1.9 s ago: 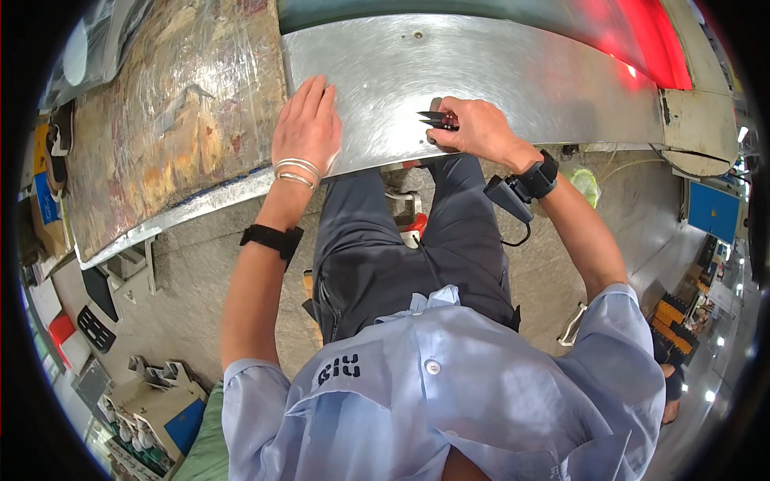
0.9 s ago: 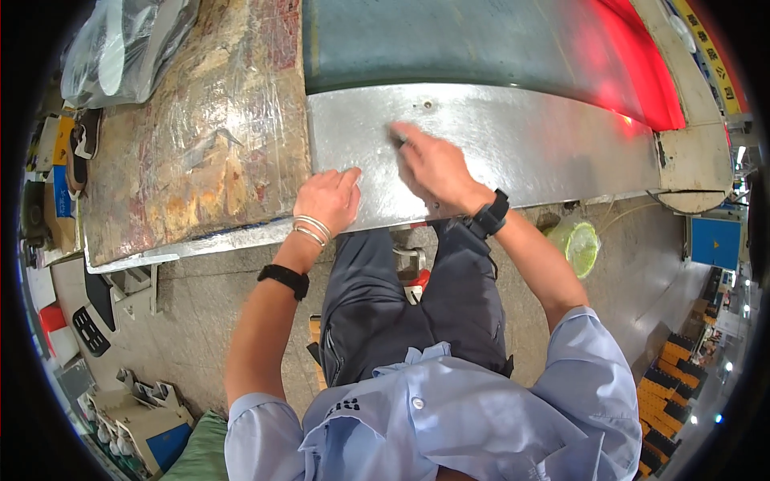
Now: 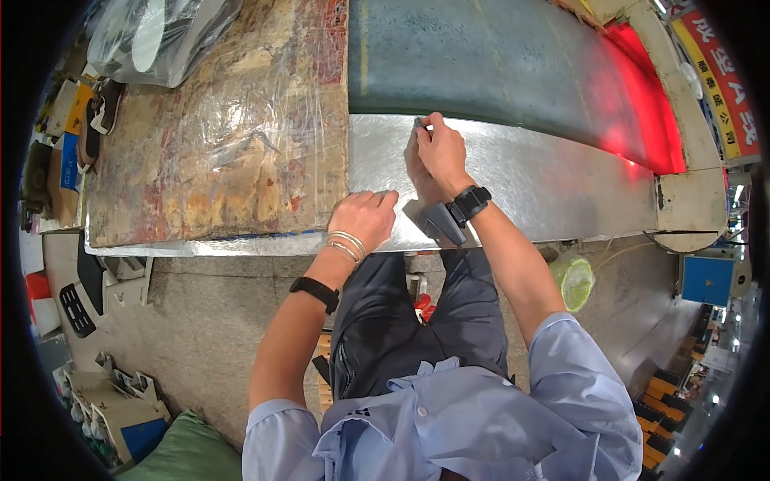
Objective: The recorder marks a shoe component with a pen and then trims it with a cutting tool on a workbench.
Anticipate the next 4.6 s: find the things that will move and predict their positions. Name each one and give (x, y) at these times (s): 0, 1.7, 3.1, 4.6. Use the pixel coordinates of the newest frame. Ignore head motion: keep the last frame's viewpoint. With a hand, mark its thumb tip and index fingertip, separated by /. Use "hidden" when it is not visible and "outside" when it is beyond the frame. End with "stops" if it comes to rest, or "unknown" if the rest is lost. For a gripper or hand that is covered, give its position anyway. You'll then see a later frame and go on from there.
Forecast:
small black thread snips: (423, 125) (444, 121) hidden (440, 273)
left hand: (389, 209)/(393, 199) (392, 206)/(395, 199) (381, 205)/(386, 184) (390, 310)/(395, 292)
right hand: (424, 130)/(429, 125) (439, 121)/(444, 118) (475, 137)/(482, 129) (459, 281)/(448, 268)

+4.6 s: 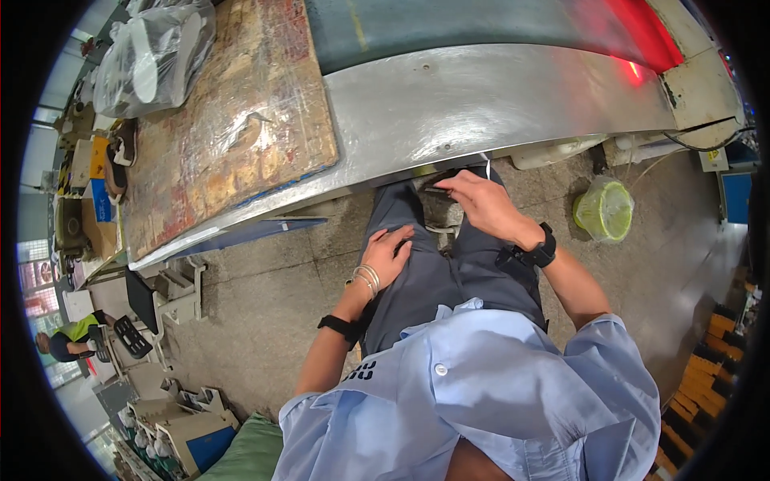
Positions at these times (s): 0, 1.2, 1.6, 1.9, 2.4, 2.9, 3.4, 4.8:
small black thread snips: (438, 189) (476, 160) (463, 162) (481, 164) (482, 168) (450, 177) (452, 179) (413, 190)
left hand: (408, 245)/(411, 228) (392, 242)/(396, 233) (430, 221)/(434, 216) (434, 227)/(437, 222) (419, 240)/(422, 234) (409, 232)/(412, 225) (315, 214)/(302, 200) (256, 213)/(266, 219)
right hand: (461, 194)/(445, 182) (478, 171)/(477, 154) (457, 176)/(464, 149) (477, 175)/(482, 151) (476, 179)/(480, 159) (452, 185)/(450, 168) (454, 192)/(447, 175) (421, 202)/(412, 187)

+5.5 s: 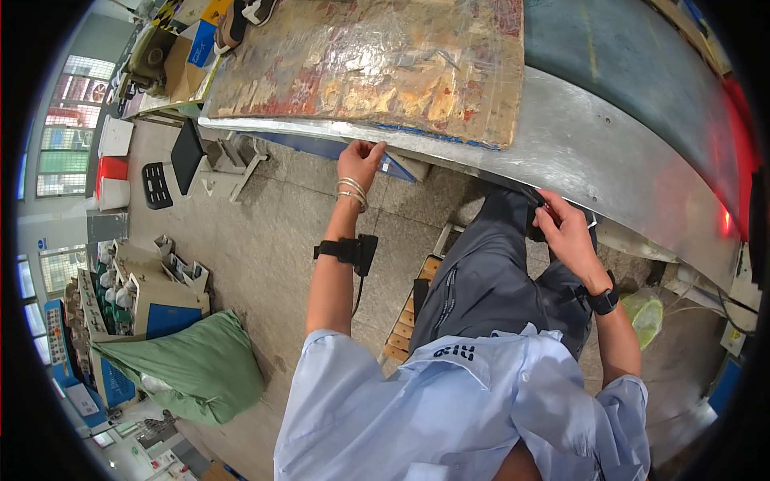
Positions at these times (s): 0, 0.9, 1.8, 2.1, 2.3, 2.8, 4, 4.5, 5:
small black thread snips: (537, 198) (541, 207) (540, 215) (538, 217) (537, 218) (537, 219) (537, 225) stops
left hand: (380, 145)/(377, 152) (377, 135)/(368, 133) (371, 141)/(367, 139) (373, 142)/(367, 138) (374, 144)/(366, 138) (378, 142)/(368, 137) (374, 143)/(365, 136) (407, 147)/(379, 140) (402, 146)/(381, 138)
right hand: (540, 213)/(536, 193) (546, 223)/(542, 205) (546, 231)/(540, 215) (543, 232)/(538, 217) (544, 232)/(538, 217) (543, 234)/(538, 219) (543, 239)/(538, 224) stops

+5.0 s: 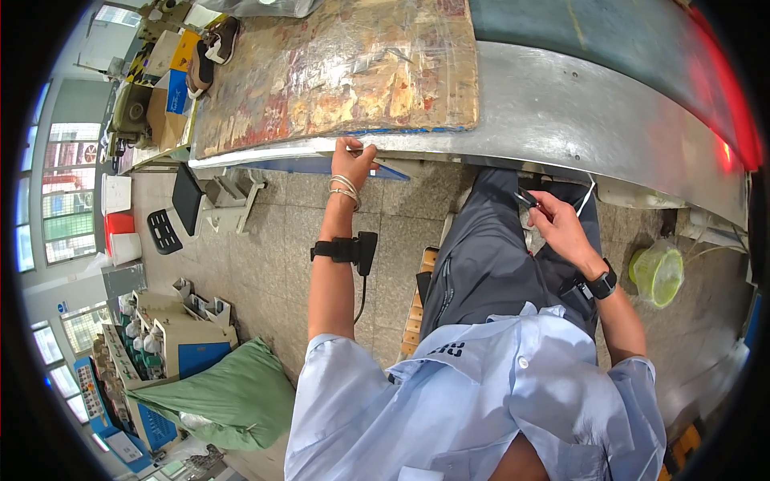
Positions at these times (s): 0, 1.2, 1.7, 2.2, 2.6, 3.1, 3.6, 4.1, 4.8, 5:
left hand: (377, 148)/(356, 145) (368, 142)/(357, 143) (371, 150)/(359, 142) (389, 146)/(362, 142) (379, 145)/(364, 138) (396, 171)/(373, 140) (423, 171)/(398, 141) (432, 186)/(414, 141) (301, 160)/(276, 150) (304, 162)/(281, 148)

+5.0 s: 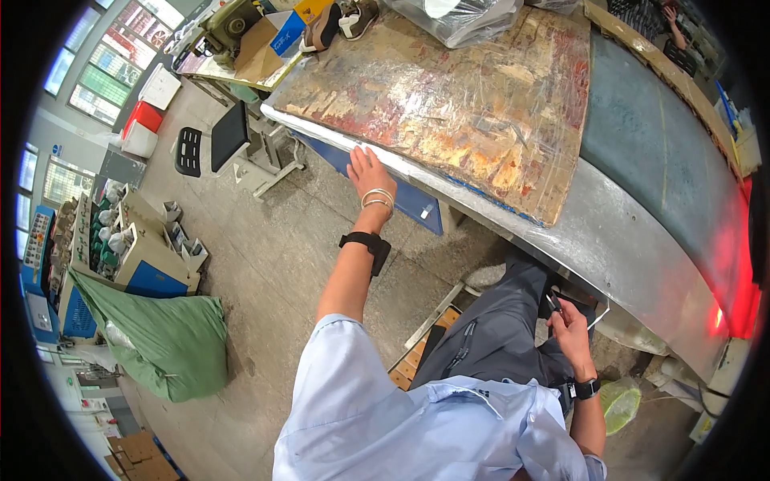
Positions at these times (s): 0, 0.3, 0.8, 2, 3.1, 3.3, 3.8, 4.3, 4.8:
left hand: (380, 173)/(366, 149) (399, 180)/(400, 167) (396, 176)/(385, 152) (398, 172)/(391, 169) (397, 191)/(404, 170) (413, 204)/(424, 179) (420, 202)/(418, 169) (476, 234)/(468, 197) (526, 256)/(532, 247)

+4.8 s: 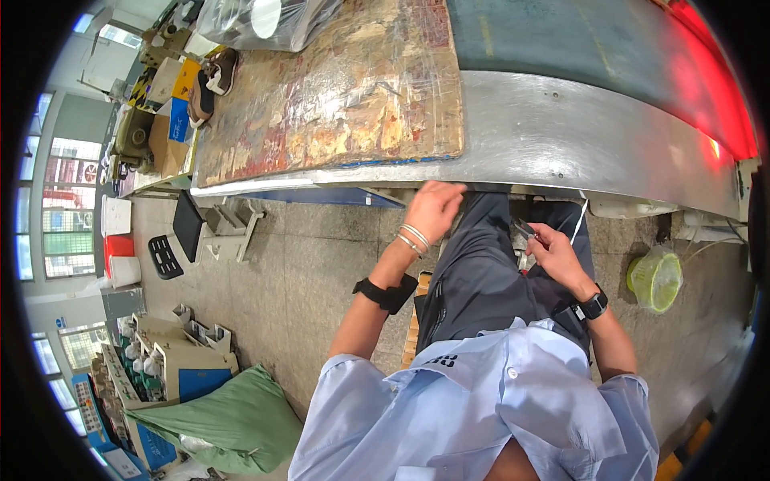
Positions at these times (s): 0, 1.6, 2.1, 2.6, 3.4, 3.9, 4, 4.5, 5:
small black thread snips: (525, 230) (458, 94) (468, 106) (480, 135) (474, 140) (467, 108) (467, 107) (459, 115) (471, 126)
left hand: (455, 194)/(458, 183) (364, 127)/(358, 109) (365, 129)/(358, 111) (357, 128)/(352, 110) (354, 131)/(346, 119) stops
right hand: (531, 242)/(525, 230) (469, 100)/(460, 91) (479, 114)/(471, 109) (484, 140)/(488, 130) (466, 151)/(463, 155) (456, 119)/(455, 127) (455, 120)/(454, 128) (459, 128)/(460, 130) (465, 135)/(470, 151)

